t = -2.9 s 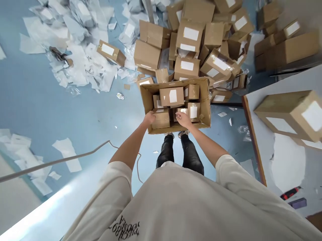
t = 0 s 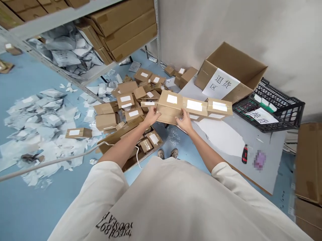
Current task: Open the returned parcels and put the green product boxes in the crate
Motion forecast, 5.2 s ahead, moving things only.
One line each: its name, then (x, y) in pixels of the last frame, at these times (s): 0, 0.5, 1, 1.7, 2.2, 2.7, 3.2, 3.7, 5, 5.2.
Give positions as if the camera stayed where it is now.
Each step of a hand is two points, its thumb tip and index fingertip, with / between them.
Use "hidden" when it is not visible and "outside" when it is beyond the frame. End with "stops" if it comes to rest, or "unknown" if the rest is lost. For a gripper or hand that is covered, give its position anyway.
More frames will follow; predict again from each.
small cardboard parcel with teal-marked label: (195, 109) (195, 109) (195, 109) (200, 113) (199, 113) (195, 111) (194, 110) stops
larger square cardboard parcel with white label: (170, 107) (179, 104) (181, 98) (180, 97) stops
oblong taped cardboard parcel: (219, 109) (219, 109) (219, 109) (219, 109) (219, 109) (219, 109) (227, 110) (226, 110) (227, 129) (228, 131)
left hand: (160, 113)/(159, 107) (169, 115)/(169, 109) (170, 106)/(170, 97) (187, 111)/(190, 106) (185, 111)/(190, 107) (184, 111)/(189, 107) (193, 109)/(197, 105) (216, 113)/(218, 106) (219, 125)/(219, 118) (221, 128)/(218, 120)
right hand: (176, 117)/(180, 108) (180, 124)/(185, 114) (190, 116)/(188, 109) (201, 114)/(208, 111) (199, 113)/(207, 112) (195, 115)/(197, 114) (212, 118)/(212, 116) (233, 118)/(235, 114) (237, 138)/(235, 136) (239, 139)/(237, 136)

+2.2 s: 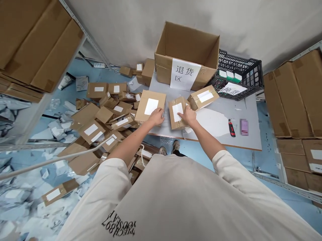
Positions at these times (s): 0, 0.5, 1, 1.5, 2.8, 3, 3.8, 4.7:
small cardboard parcel with teal-marked label: (178, 112) (173, 112) (172, 113) stops
oblong taped cardboard parcel: (203, 98) (203, 98) (203, 99) (205, 96) (213, 115) (216, 116) (223, 118) (222, 120)
left hand: (163, 119)/(166, 111) (162, 120)/(165, 112) (169, 113)/(172, 107) (194, 105)/(192, 97) (201, 116)/(199, 108) (204, 118)/(199, 110) (211, 109)/(202, 104) (212, 111)/(207, 112)
right hand: (178, 113)/(185, 109) (175, 118)/(176, 115) (192, 113)/(191, 110) (210, 102)/(211, 96) (221, 120)/(219, 117) (223, 120)/(220, 116) (233, 114)/(230, 110) (229, 119)/(225, 119)

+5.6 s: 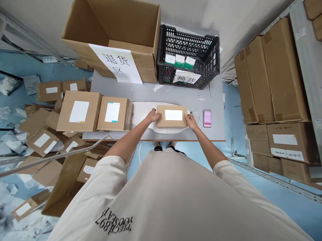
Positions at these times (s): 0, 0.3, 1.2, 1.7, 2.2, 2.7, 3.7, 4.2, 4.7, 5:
oblong taped cardboard parcel: (172, 116) (172, 116) (176, 113) (174, 113) (164, 110) (162, 110) (181, 110) (174, 108) (166, 108) (158, 111)
left hand: (162, 115)/(156, 110) (164, 112)/(157, 104) (163, 120)/(161, 109) (160, 118)/(162, 114) (166, 114)/(164, 111) (151, 113)/(152, 104) (173, 111)/(175, 106) (182, 93)/(184, 90) (165, 101)/(161, 94) (144, 108)/(143, 107)
right hand: (184, 114)/(185, 115) (182, 111)/(184, 108) (187, 114)/(189, 111) (186, 113)/(187, 110) (170, 112)/(171, 106) (169, 113)/(174, 109) (188, 114)/(191, 108) (182, 112)/(185, 105) (171, 112)/(172, 108) (170, 114)/(176, 111)

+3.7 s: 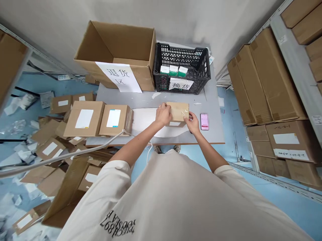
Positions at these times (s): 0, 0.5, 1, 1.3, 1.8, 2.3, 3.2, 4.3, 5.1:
oblong taped cardboard parcel: (177, 114) (170, 112) (162, 112) (155, 116) (166, 117) stops
red and black utility knife: (186, 126) (186, 126) (186, 126) (186, 126) (186, 126) (189, 124) hidden (160, 118) (160, 118)
left hand: (169, 115)/(171, 110) (176, 97)/(178, 95) (161, 106)/(157, 100) (143, 113)/(142, 113) (153, 121)/(154, 114) (156, 126)/(159, 121) (156, 126)/(159, 122) (154, 128)/(159, 126) (154, 128)/(159, 126)
right hand: (184, 116)/(186, 111) (177, 115)/(180, 109) (167, 116)/(169, 112) (166, 118)/(173, 116) (177, 121)/(183, 119) (191, 127)/(192, 125) unknown

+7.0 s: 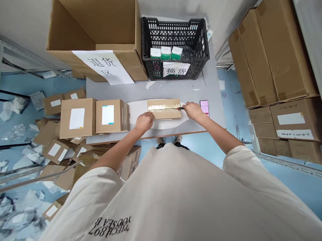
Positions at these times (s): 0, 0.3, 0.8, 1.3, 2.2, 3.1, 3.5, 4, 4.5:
red and black utility knife: (183, 108) (188, 108) (196, 110) (191, 109) (192, 114) (191, 112) stops
left hand: (150, 119)/(154, 118) (151, 119)/(154, 118) (169, 116)/(169, 109) (171, 118)/(172, 110) (171, 119)/(172, 110) (168, 108)/(171, 102) (169, 109)/(171, 100) stops
right hand: (186, 110)/(183, 109) (191, 109)/(188, 109) (198, 111)/(196, 110) (192, 111)/(192, 111) (188, 115)/(189, 116) (191, 111)/(189, 112) (190, 115)/(187, 110) (189, 114)/(186, 109) (190, 112)/(187, 108)

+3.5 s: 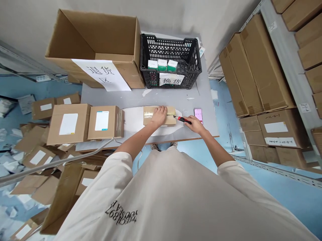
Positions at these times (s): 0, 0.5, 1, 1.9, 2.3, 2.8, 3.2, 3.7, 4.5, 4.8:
red and black utility knife: (184, 120) (184, 120) (184, 118) (173, 106) (171, 112) (176, 111) (177, 108) (176, 117) (179, 115) (177, 114)
left hand: (164, 117)/(167, 108) (164, 118)/(167, 108) (164, 118)/(167, 109) (162, 125)/(161, 116) (151, 120)/(152, 117) (158, 114)/(156, 110) (167, 121)/(164, 108) (160, 126)/(165, 116) stops
right hand: (185, 122)/(182, 117) (184, 122)/(181, 117) (185, 119)/(182, 115) (172, 109)/(172, 107) (171, 114)/(171, 112) (174, 114)/(175, 112) (175, 110)/(176, 110) (172, 113)/(174, 117) (180, 116)/(179, 117) (177, 114)/(177, 114)

